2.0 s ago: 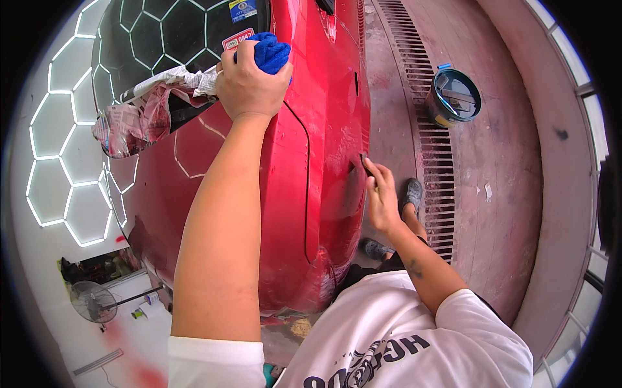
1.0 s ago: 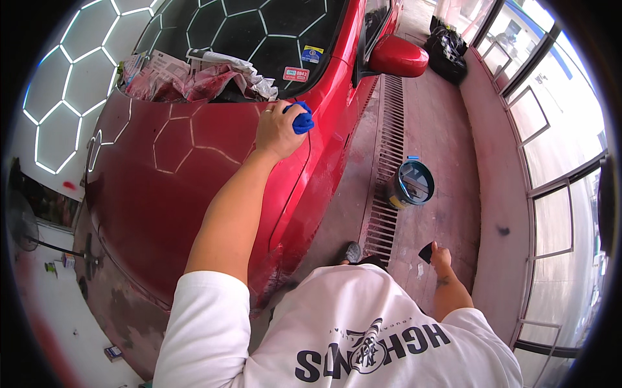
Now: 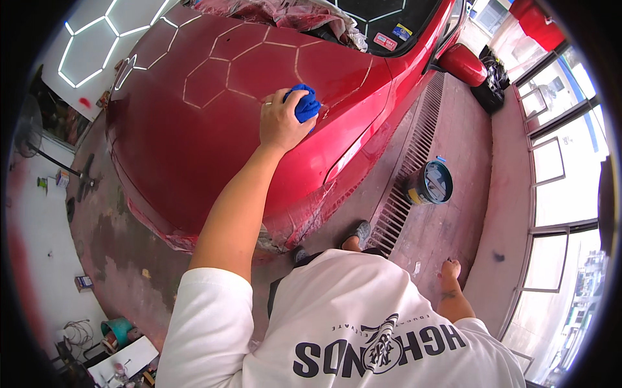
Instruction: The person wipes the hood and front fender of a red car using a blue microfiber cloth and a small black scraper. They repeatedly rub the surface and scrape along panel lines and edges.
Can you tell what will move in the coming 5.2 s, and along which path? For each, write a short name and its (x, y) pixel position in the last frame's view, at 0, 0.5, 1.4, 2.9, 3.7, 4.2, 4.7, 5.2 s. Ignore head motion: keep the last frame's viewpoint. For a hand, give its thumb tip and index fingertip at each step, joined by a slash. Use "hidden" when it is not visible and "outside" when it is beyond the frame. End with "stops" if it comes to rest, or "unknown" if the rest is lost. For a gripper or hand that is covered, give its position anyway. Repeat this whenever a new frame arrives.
blue microfiber cloth: (304, 103) (310, 102) (326, 94) (308, 103) (297, 112) (233, 152) (235, 153) (221, 171)
small black scraper: (449, 261) (433, 285) (480, 238) (440, 264) (423, 272) (358, 355) (354, 362) (290, 368)
left hand: (313, 113)/(305, 93) (319, 112)/(312, 92) (329, 107)/(324, 86) (316, 109)/(309, 90) (304, 126)/(300, 98) (244, 163)/(236, 140) (245, 165)/(239, 142) (231, 193)/(225, 156)
right hand: (445, 263)/(448, 260) (429, 276)/(433, 269) (469, 245)/(477, 229) (437, 261)/(437, 255) (420, 268)/(423, 264) (364, 347)/(363, 343) (348, 359)/(356, 357) (290, 365)/(297, 365)

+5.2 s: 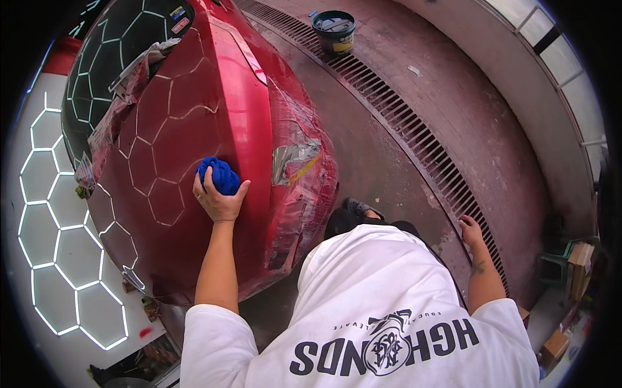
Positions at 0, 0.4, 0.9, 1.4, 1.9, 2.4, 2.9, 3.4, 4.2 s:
blue microfiber cloth: (220, 177) (217, 169) (224, 167) (229, 163) (227, 169) (220, 179) (213, 188) (209, 126) (228, 56)
small black scraper: (463, 223) (439, 310) (452, 278) (431, 320) (427, 300) (458, 213) (457, 233) (448, 155) (261, 76)
left hand: (245, 179)/(207, 165) (241, 171)/(206, 159) (250, 172)/(216, 157) (257, 171)/(223, 154) (255, 175)/(220, 159) (243, 184)/(210, 170) (235, 191)/(201, 177) (228, 123)/(204, 116) (235, 62)/(227, 48)
right hand: (459, 221)/(462, 216) (438, 303)/(441, 300) (447, 276)/(453, 269) (428, 314)/(435, 308) (425, 295)/(431, 288) (456, 209)/(457, 202) (453, 225)/(454, 221) (448, 141)/(447, 144) (264, 95)/(259, 79)

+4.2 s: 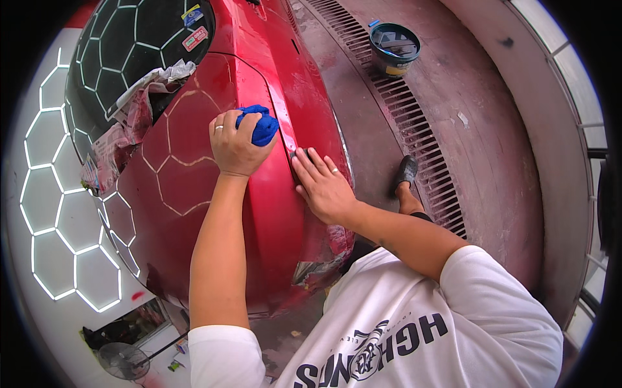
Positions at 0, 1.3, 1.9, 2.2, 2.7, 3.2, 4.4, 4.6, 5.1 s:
blue microfiber cloth: (258, 125) (255, 126) (251, 128) (252, 126) (254, 123) (280, 169) (250, 157) (245, 155) (245, 153)
small black scraper: (297, 155) (290, 153) (269, 95) (267, 76) (294, 118) (320, 162) (310, 172) (312, 175) (308, 149)
right hand: (297, 187)/(294, 157) (298, 184)/(290, 154) (272, 123)/(271, 97) (268, 106)/(268, 82) (333, 179)/(323, 165) (318, 160)/(322, 154) (298, 181)/(311, 164) (298, 184)/(312, 167) (294, 163)/(310, 152)

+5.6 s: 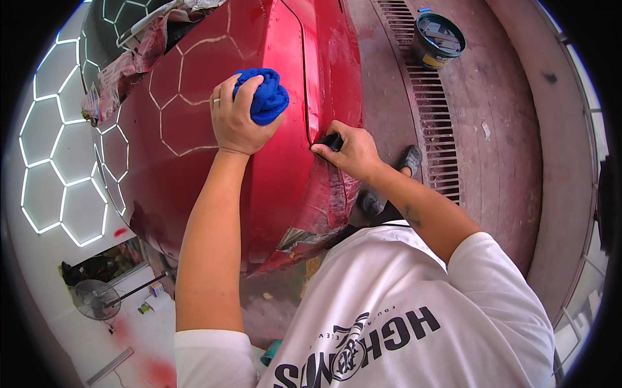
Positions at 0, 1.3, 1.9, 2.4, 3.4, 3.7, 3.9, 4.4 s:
blue microfiber cloth: (262, 96) (262, 96) (263, 95) (260, 98) (306, 119) (312, 46) (315, 19) (302, 158)
small black scraper: (329, 143) (337, 129) (328, 87) (327, 123) (418, 127) (457, 154) (478, 155) (424, 107)
left hand: (277, 107)/(263, 76) (278, 107)/(262, 77) (279, 107)/(262, 75) (277, 110)/(260, 78) (314, 128)/(314, 107) (318, 55)/(314, 41) (317, 32)/(316, 18) (309, 161)/(308, 145)
right hand: (312, 144)/(332, 133) (317, 130)/(337, 120) (309, 97)/(333, 92) (306, 123)/(329, 112) (430, 120)/(428, 122) (463, 157)/(469, 156) (476, 161)/(481, 164) (423, 100)/(416, 105)

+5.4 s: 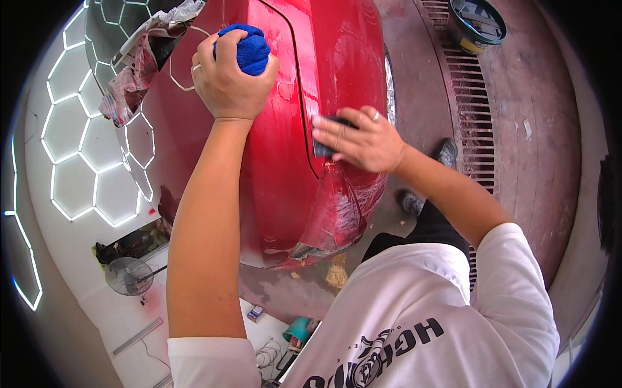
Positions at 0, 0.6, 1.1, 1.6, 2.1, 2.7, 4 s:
small black scraper: (328, 137) (321, 66) (322, 112) (328, 152) (324, 126) (320, 111) (333, 129)
right hand: (336, 144)/(317, 119) (323, 93)/(309, 66) (329, 138)/(312, 114) (334, 161)/(317, 138) (331, 139)/(312, 115) (324, 135)/(314, 108) (339, 155)/(324, 133)

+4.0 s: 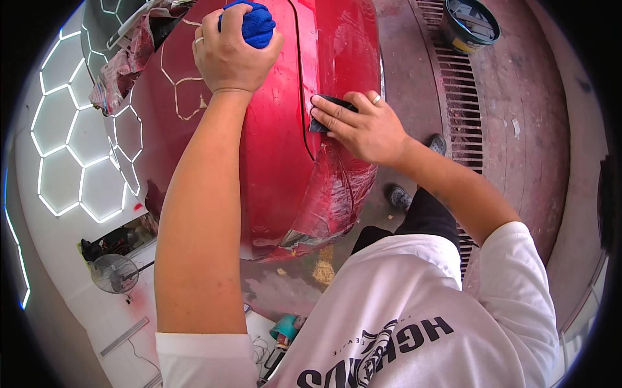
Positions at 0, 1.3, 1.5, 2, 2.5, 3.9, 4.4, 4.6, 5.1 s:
small black scraper: (327, 113) (320, 122) (323, 143) (317, 107) (324, 157) (319, 117) (317, 81) (307, 9) outside
right hand: (332, 140)/(318, 116) (336, 145)/(312, 128) (339, 144)/(314, 129) (331, 133)/(310, 109) (336, 160)/(312, 142) (322, 126)/(308, 100) (319, 91)/(307, 65) (313, 31)/(308, 11) outside

